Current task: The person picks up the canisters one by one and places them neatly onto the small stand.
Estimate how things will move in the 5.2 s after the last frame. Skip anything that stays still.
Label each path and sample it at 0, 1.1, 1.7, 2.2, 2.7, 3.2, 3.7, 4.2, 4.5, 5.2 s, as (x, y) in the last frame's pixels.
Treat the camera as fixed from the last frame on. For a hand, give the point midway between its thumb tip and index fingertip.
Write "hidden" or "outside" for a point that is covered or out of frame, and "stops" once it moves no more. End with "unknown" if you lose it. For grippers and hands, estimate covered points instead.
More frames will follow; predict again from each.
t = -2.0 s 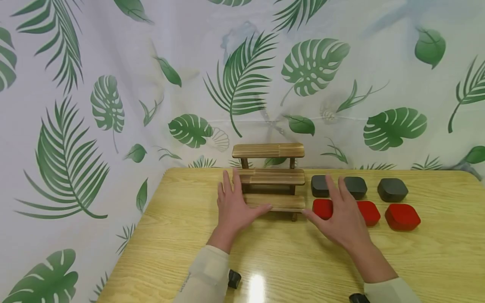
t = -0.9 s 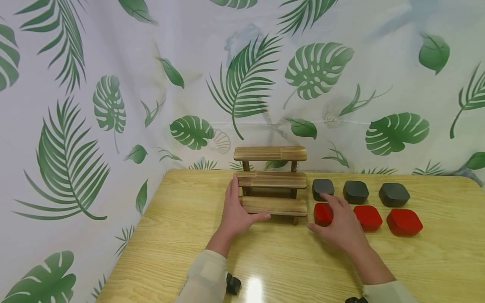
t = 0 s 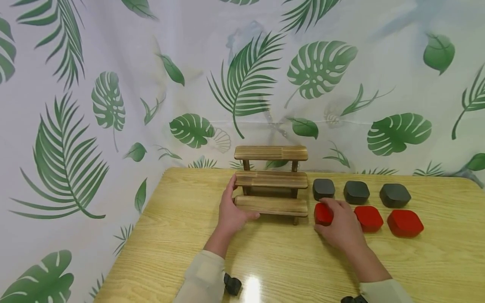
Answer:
small red canister: (324, 214) (325, 213) (326, 213) (328, 208) (328, 204) (325, 199) (320, 194) (315, 190) (314, 187) (309, 183)
right hand: (319, 208) (320, 209) (321, 208) (323, 202) (323, 198) (320, 193) (315, 188) (309, 182) (308, 180) (305, 177)

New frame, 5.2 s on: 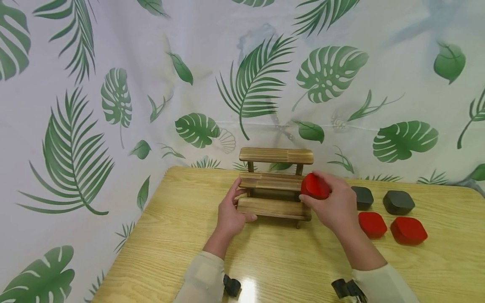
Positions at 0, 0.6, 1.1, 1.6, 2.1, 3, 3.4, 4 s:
small red canister: (314, 187) (309, 183) (304, 177) (299, 172) (293, 166) (284, 159) (281, 154) (274, 151)
right hand: (311, 180) (305, 177) (300, 172) (295, 167) (289, 162) (280, 155) (278, 151) (271, 149)

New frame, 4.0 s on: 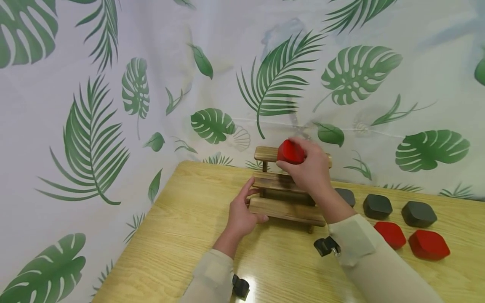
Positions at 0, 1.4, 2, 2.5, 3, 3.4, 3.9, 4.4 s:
small red canister: (291, 152) (278, 147) stops
right hand: (288, 149) (275, 146) (273, 147) (273, 147) (274, 147) (275, 146) (281, 146) (288, 146)

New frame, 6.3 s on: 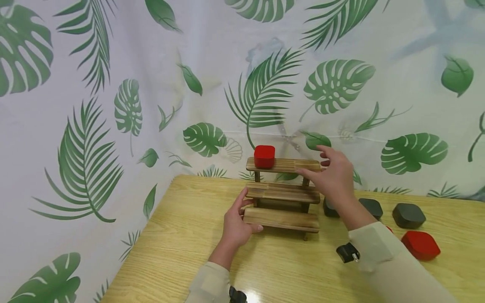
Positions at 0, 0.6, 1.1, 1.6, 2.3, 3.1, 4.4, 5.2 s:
right hand: (309, 158) (315, 163) (319, 167) (322, 171) (325, 176) (327, 186) (327, 199) (329, 197)

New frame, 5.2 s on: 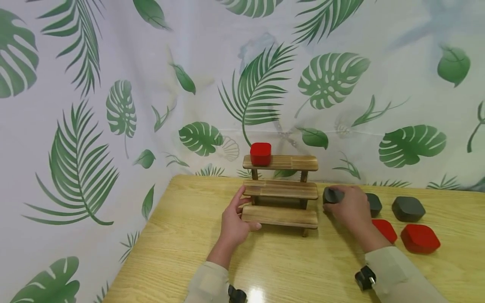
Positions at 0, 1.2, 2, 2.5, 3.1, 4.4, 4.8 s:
small dark gray canister: (333, 196) (337, 184) (336, 177) (335, 172) (333, 168) (318, 159) (311, 158)
right hand: (328, 193) (331, 181) (330, 173) (330, 169) (328, 164) (313, 156) (306, 156)

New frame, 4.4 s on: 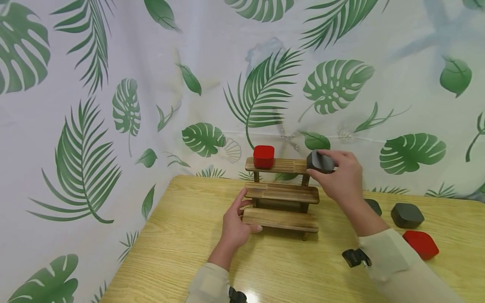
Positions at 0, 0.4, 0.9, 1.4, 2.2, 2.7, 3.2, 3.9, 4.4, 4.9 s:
small dark gray canister: (321, 163) (314, 162) (307, 160) (304, 159) stops
right hand: (315, 160) (308, 159) (303, 158) (300, 157) (298, 157) (298, 156) (308, 151) (322, 155) (328, 160) (336, 166)

